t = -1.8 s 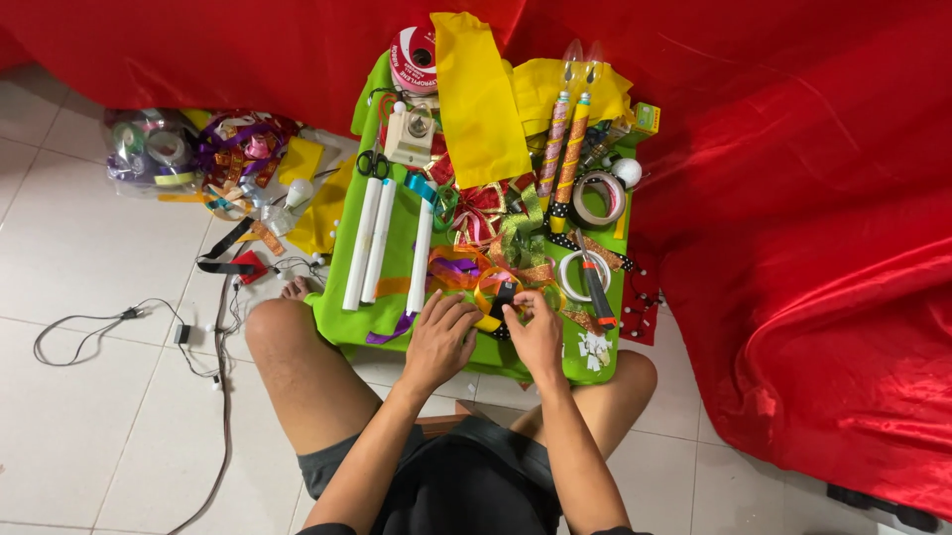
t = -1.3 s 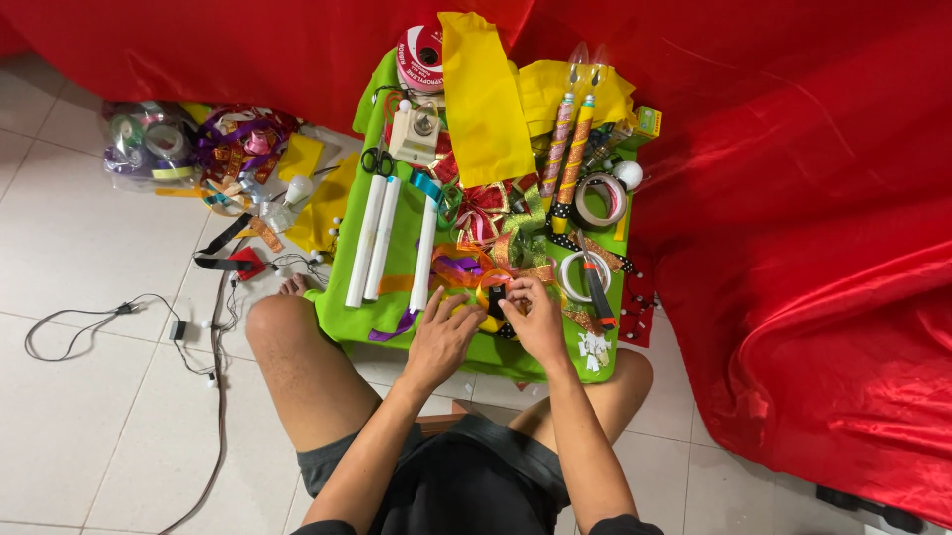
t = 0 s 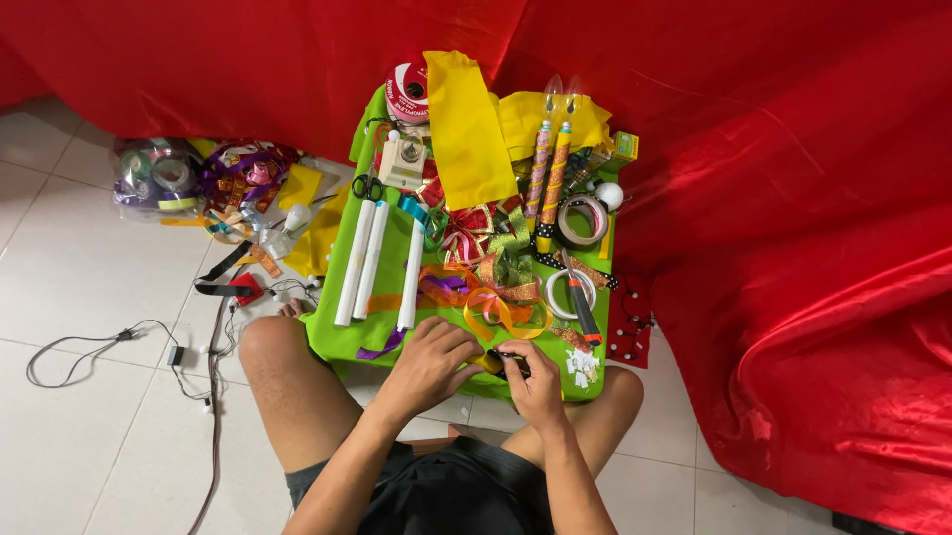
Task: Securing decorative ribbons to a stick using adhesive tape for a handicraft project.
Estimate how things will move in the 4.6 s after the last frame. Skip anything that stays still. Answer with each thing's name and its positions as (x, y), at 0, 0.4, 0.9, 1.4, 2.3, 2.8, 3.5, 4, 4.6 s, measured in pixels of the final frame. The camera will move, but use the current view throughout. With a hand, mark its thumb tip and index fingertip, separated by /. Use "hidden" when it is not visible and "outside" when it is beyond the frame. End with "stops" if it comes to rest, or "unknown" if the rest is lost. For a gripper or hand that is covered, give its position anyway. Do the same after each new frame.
yellow stick wrapped with black polka-dot ribbon: (492, 361) (489, 355) (492, 351) (490, 350) (498, 346) (493, 353) (491, 348) (489, 335) (472, 334)
left hand: (482, 363)/(476, 354) (476, 355)/(473, 340) (475, 352)/(468, 339) (462, 349)/(468, 334) (469, 348)/(471, 332) (467, 350)/(468, 332) (470, 327)/(446, 280) (493, 353)/(469, 314) (474, 354)/(478, 325)
right hand: (505, 354)/(498, 349) (502, 339)/(498, 334) (491, 335)/(486, 332) (493, 335)/(489, 331) (493, 348)/(485, 340) (492, 351)/(487, 348) (491, 332)/(487, 327) (495, 317)/(495, 314) (501, 320)/(501, 315)

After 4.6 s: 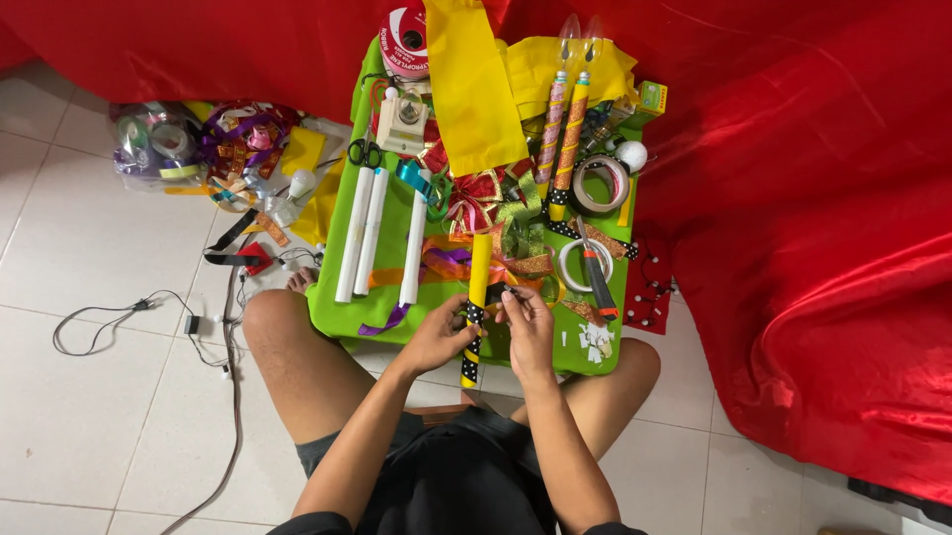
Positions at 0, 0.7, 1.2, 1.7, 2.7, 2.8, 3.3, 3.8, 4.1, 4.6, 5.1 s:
right hand: (505, 296)/(505, 291) (516, 299)/(514, 293) (522, 299)/(521, 291) (523, 304)/(524, 300) (510, 302)/(513, 295) (509, 302)/(512, 295) (502, 310)/(508, 299) (505, 307)/(517, 293) stops

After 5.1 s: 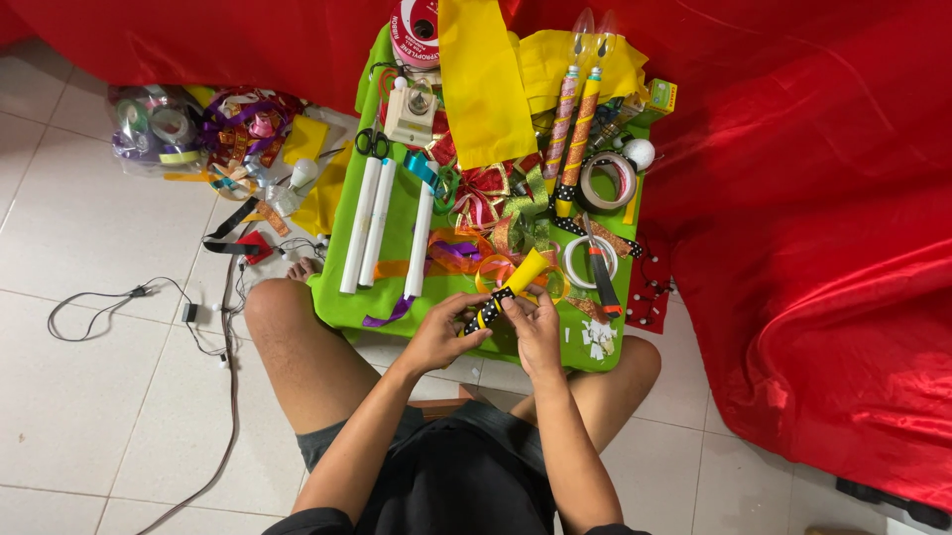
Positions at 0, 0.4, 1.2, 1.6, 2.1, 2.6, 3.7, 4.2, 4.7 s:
yellow stick wrapped with black polka-dot ribbon: (492, 308) (492, 307) (500, 315) (508, 324) (519, 336) (513, 329) (470, 275) (469, 291) (465, 291)
left hand: (488, 334)/(492, 297) (489, 336)/(486, 294) (492, 342)/(495, 317) (491, 353)/(486, 324) (494, 359)/(494, 336) (493, 350)/(490, 329) (486, 299)/(485, 286) (485, 298)/(488, 288) (482, 298)/(485, 281)
right hand: (506, 300)/(519, 283) (507, 300)/(520, 283) (517, 311)/(533, 291) (528, 327)/(538, 295) (539, 350)/(540, 314) (527, 336)/(536, 305) (489, 336)/(495, 316) (526, 323)/(528, 302) (551, 317)/(537, 300)

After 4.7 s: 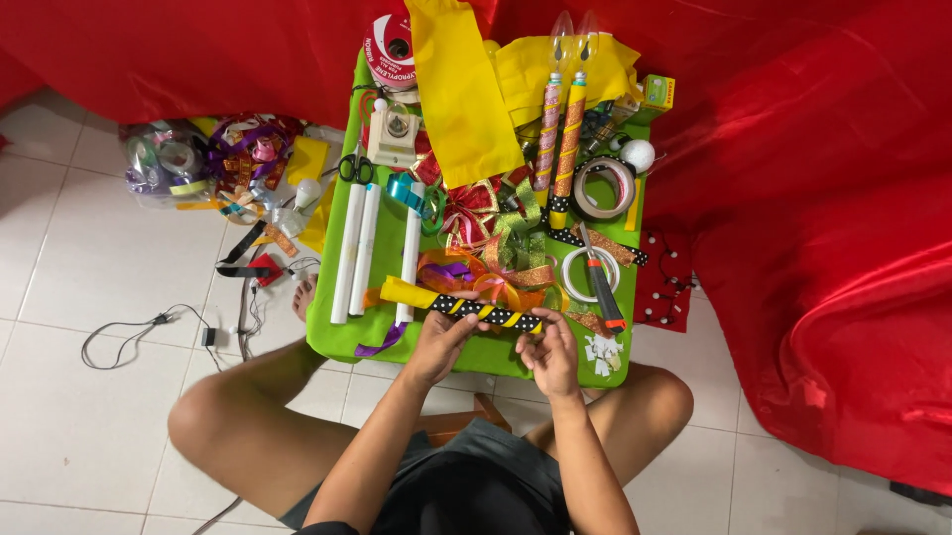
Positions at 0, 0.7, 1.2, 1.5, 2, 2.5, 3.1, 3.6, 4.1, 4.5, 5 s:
yellow stick wrapped with black polka-dot ribbon: (461, 308) (456, 309) (389, 287) (385, 277) stops
left hand: (474, 316)/(477, 298) (462, 312)/(472, 300) (405, 300)/(374, 270) (395, 283)/(369, 263) (492, 338)/(501, 319) (531, 347)/(539, 340) (524, 346)/(531, 338) (514, 342)/(520, 336) (504, 330)/(507, 322) (503, 329)/(503, 324) (511, 329)/(512, 321)
right hand: (551, 330)/(536, 313) (598, 319)/(566, 312) (585, 315)/(559, 310) (580, 316)/(554, 311) (584, 320)/(555, 314) (588, 326)/(558, 321) (587, 322)/(557, 317) (579, 324)/(555, 317) (508, 337)/(507, 324) stops

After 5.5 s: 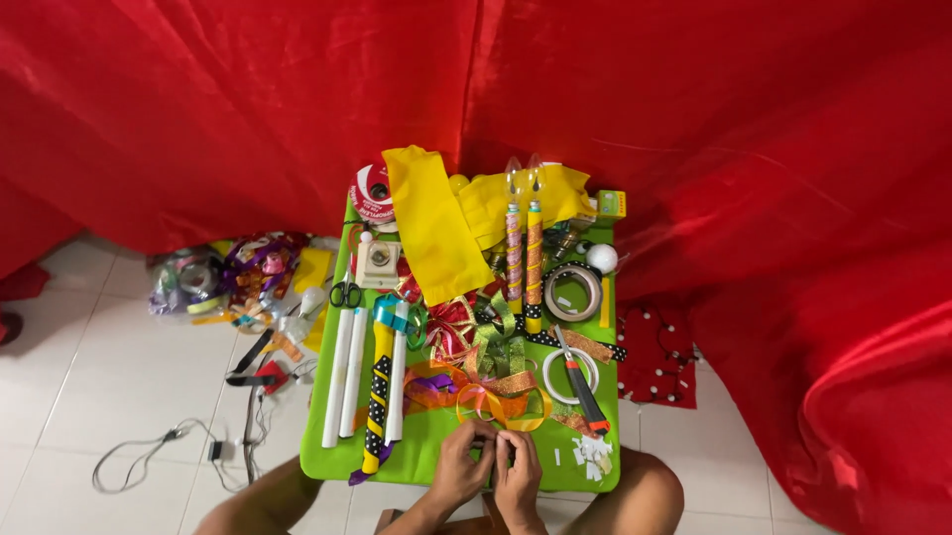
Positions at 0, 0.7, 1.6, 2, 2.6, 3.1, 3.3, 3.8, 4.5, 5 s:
yellow stick wrapped with black polka-dot ribbon: (378, 397) (378, 397) (378, 397) (378, 397) (378, 397) (385, 390) (387, 379) (403, 397) (495, 494) (490, 499)
left hand: (493, 444)/(494, 437) (489, 430)/(496, 429) (488, 432)/(494, 434) (486, 431)/(494, 433) (486, 434)/(493, 432) (387, 401)/(375, 383) (396, 385)/(380, 370) (417, 408)/(392, 376) (496, 511)/(504, 489) (486, 508)/(495, 498)
right hand: (498, 443)/(499, 435) (524, 425)/(513, 438) (597, 450)/(603, 444) (604, 448)/(607, 442) (512, 462)/(512, 450) (518, 456)/(516, 449) (519, 454)/(518, 446) (524, 451)/(523, 441) (516, 486)/(529, 449) (544, 490)/(579, 450)

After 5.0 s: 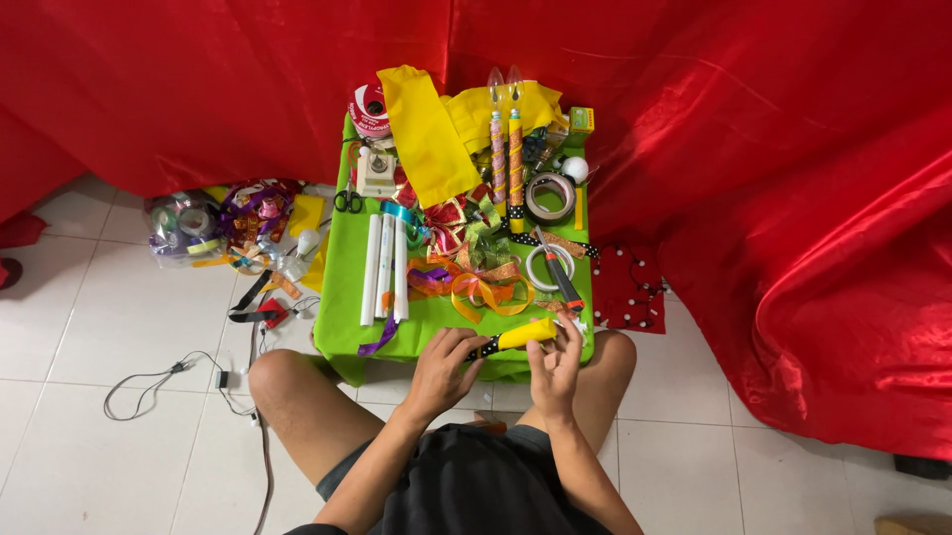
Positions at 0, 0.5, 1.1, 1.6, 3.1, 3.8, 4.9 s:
yellow stick wrapped with black polka-dot ribbon: (485, 348) (471, 348) (471, 350) (470, 352) (463, 349) (471, 349) (486, 333)
left hand: (481, 354)/(489, 338) (465, 359)/(471, 341) (466, 367)/(466, 342) (466, 369)/(466, 345) (455, 361)/(461, 340) (460, 369)/(467, 345) (471, 356)/(473, 341)
right hand: (530, 344)/(559, 315) (521, 334)/(530, 329) (502, 327)/(508, 315) (510, 326)/(509, 323) (503, 339)/(507, 328) (508, 337)/(518, 327) (533, 327)/(530, 325)

